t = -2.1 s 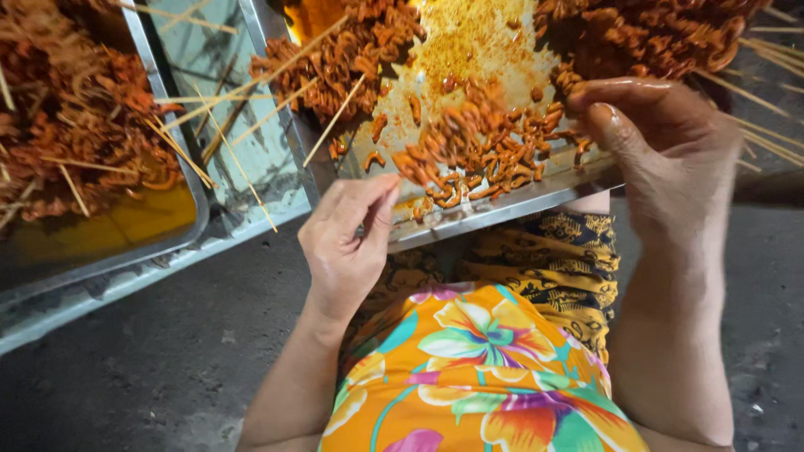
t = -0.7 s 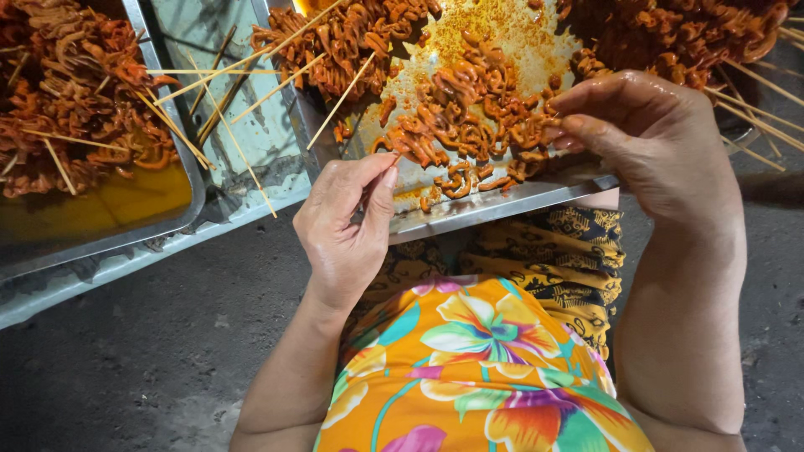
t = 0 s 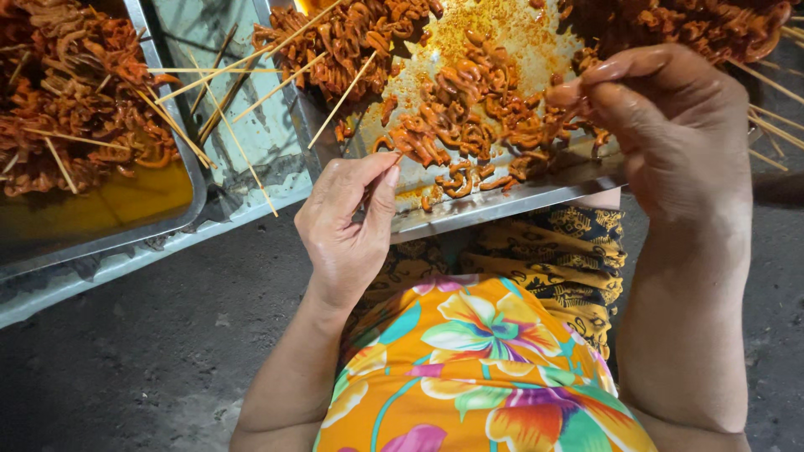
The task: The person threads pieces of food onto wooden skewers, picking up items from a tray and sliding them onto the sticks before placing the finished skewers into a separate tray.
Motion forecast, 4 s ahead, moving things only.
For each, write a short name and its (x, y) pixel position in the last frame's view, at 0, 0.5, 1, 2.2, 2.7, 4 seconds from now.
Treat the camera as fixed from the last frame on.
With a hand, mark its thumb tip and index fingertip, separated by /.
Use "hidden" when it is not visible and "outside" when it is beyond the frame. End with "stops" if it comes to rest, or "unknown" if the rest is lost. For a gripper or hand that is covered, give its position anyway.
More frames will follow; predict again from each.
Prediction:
skewer of orange marinated intestines: (450, 104) (452, 100) (453, 105) (452, 119) (458, 125) (474, 134)
small orange intestine piece: (562, 118) (485, 137) (522, 142) (516, 96) (508, 111) (530, 91)
left hand: (395, 169)/(387, 158) (396, 167)/(389, 157) (395, 170)/(389, 160) (398, 177)/(394, 165) (404, 182)/(399, 169) (414, 188)/(412, 174)
right hand: (607, 89)/(609, 73) (528, 137)/(508, 109) (531, 148)/(537, 136) (530, 104)/(522, 97) (522, 114)/(513, 119) (549, 93)/(549, 71)

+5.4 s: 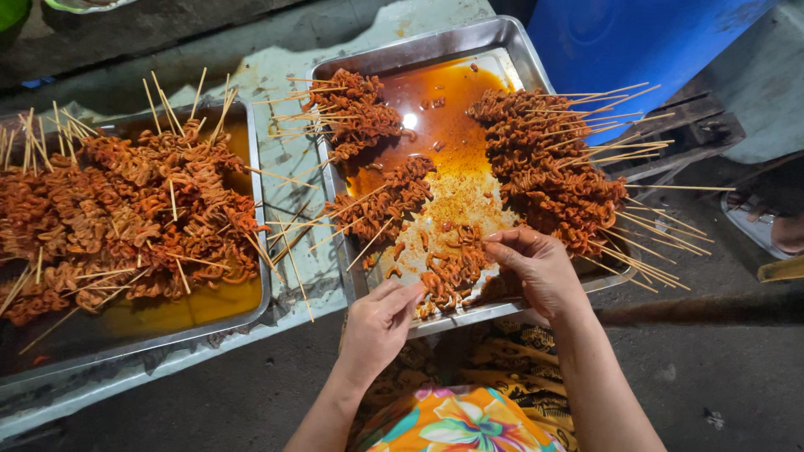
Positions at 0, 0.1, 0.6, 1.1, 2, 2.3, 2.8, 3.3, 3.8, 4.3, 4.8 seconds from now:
right hand: (495, 250)/(495, 243) (494, 250)/(494, 242) (509, 232)/(501, 227) (502, 233)/(502, 222) (500, 237)/(500, 228) (499, 236)/(499, 225) (499, 236)/(500, 228) (495, 233)/(496, 223) (499, 230)/(500, 223) (498, 234)/(495, 226) (492, 242)/(490, 231)

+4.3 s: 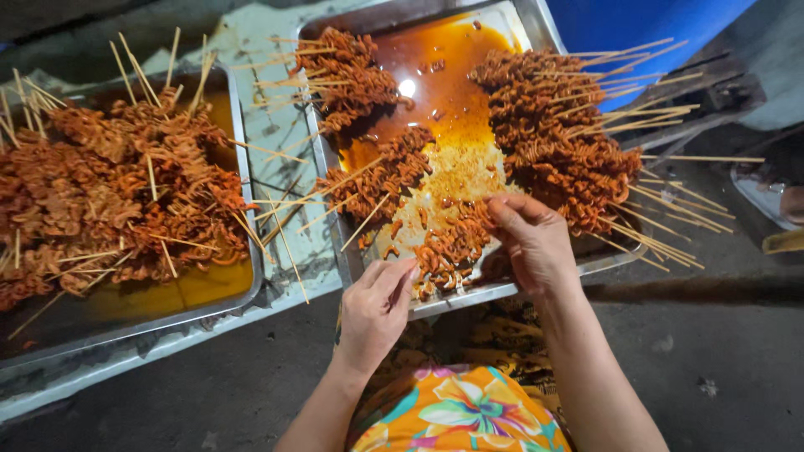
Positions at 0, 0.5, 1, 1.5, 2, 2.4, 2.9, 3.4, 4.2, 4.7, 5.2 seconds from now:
right hand: (500, 208)/(497, 199) (493, 217)/(492, 205) (491, 216)/(491, 208) (495, 216)/(496, 204) (493, 215)/(495, 204) (495, 217)/(493, 210) (478, 218)/(473, 204) (481, 217)/(476, 202) (461, 232)/(464, 202) (452, 245)/(457, 211) (444, 256)/(447, 212)

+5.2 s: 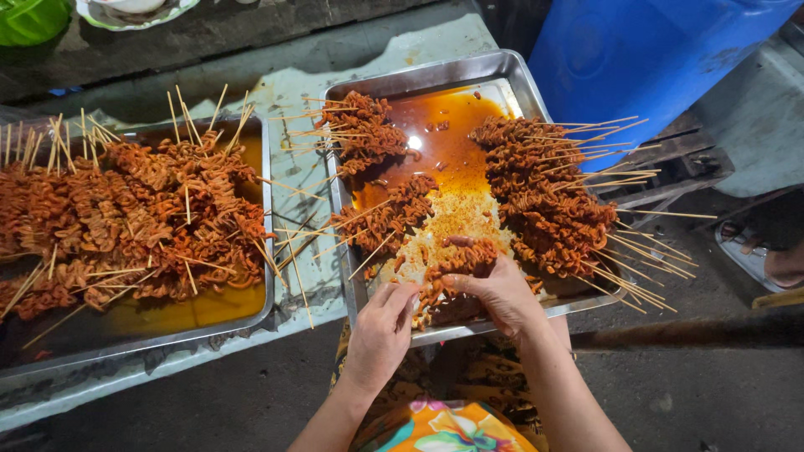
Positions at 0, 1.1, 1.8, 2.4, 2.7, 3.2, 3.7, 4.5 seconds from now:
skewer of orange marinated intestines: (459, 262) (456, 247) (459, 247) (455, 252) (453, 249) (455, 249) (457, 250) (421, 222)
left hand: (415, 299)/(416, 287) (414, 282)/(414, 272) (422, 284)/(425, 270) (419, 284)/(421, 272) (418, 282)/(418, 271) (420, 285)/(421, 273) (419, 286)/(422, 274) (402, 271)/(413, 269)
right hand: (447, 281)/(450, 242) (464, 248)/(463, 231) (450, 259)/(453, 236) (465, 246)/(464, 232) (487, 229)/(477, 214) (460, 250)/(459, 229) (458, 251)/(457, 232) (468, 247)/(453, 235)

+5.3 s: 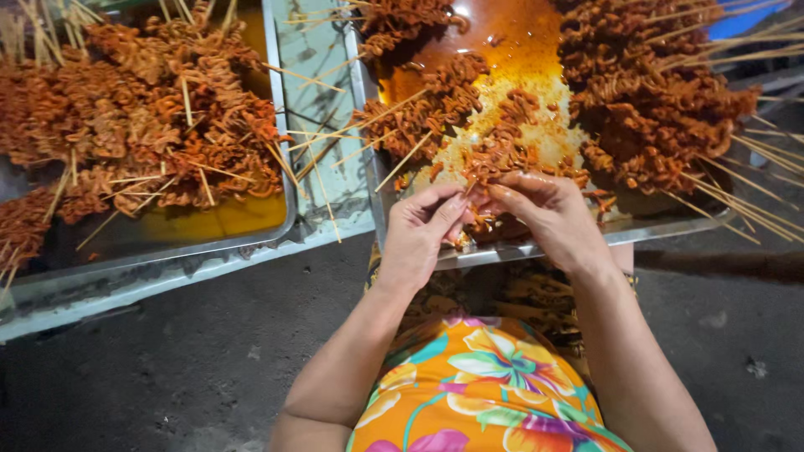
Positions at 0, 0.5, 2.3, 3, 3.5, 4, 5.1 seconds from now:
skewer of orange marinated intestines: (501, 138) (518, 154) hidden hidden hidden hidden hidden
skewer of orange marinated intestines: (452, 75) (452, 75) (452, 75) (452, 75) (462, 64) (520, 161) (511, 173)
left hand: (460, 203)/(468, 191) (468, 206)/(477, 199) (570, 34)/(570, 23) (400, 116)/(402, 113) (411, 92)/(406, 90) (458, 199)/(456, 189) (466, 218)/(466, 205)
right hand: (500, 196)/(488, 194) (509, 196)/(499, 195) (486, 212)/(492, 204) (484, 207)/(489, 195) (486, 209)/(491, 194) (510, 188)/(505, 161) (539, 166)/(515, 149)

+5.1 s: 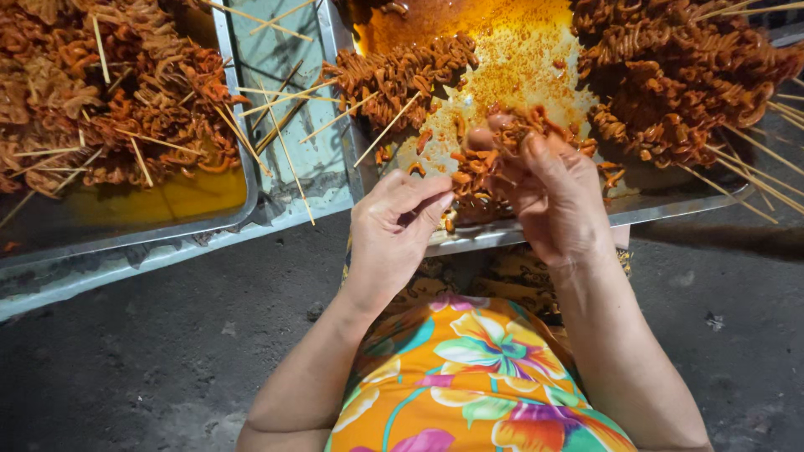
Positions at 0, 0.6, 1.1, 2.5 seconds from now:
skewer of orange marinated intestines: (502, 147) (502, 148) (495, 156) (488, 163)
right hand: (534, 138)/(506, 116) (524, 145)/(509, 109) (587, 104)/(551, 98) (548, 127)/(541, 120)

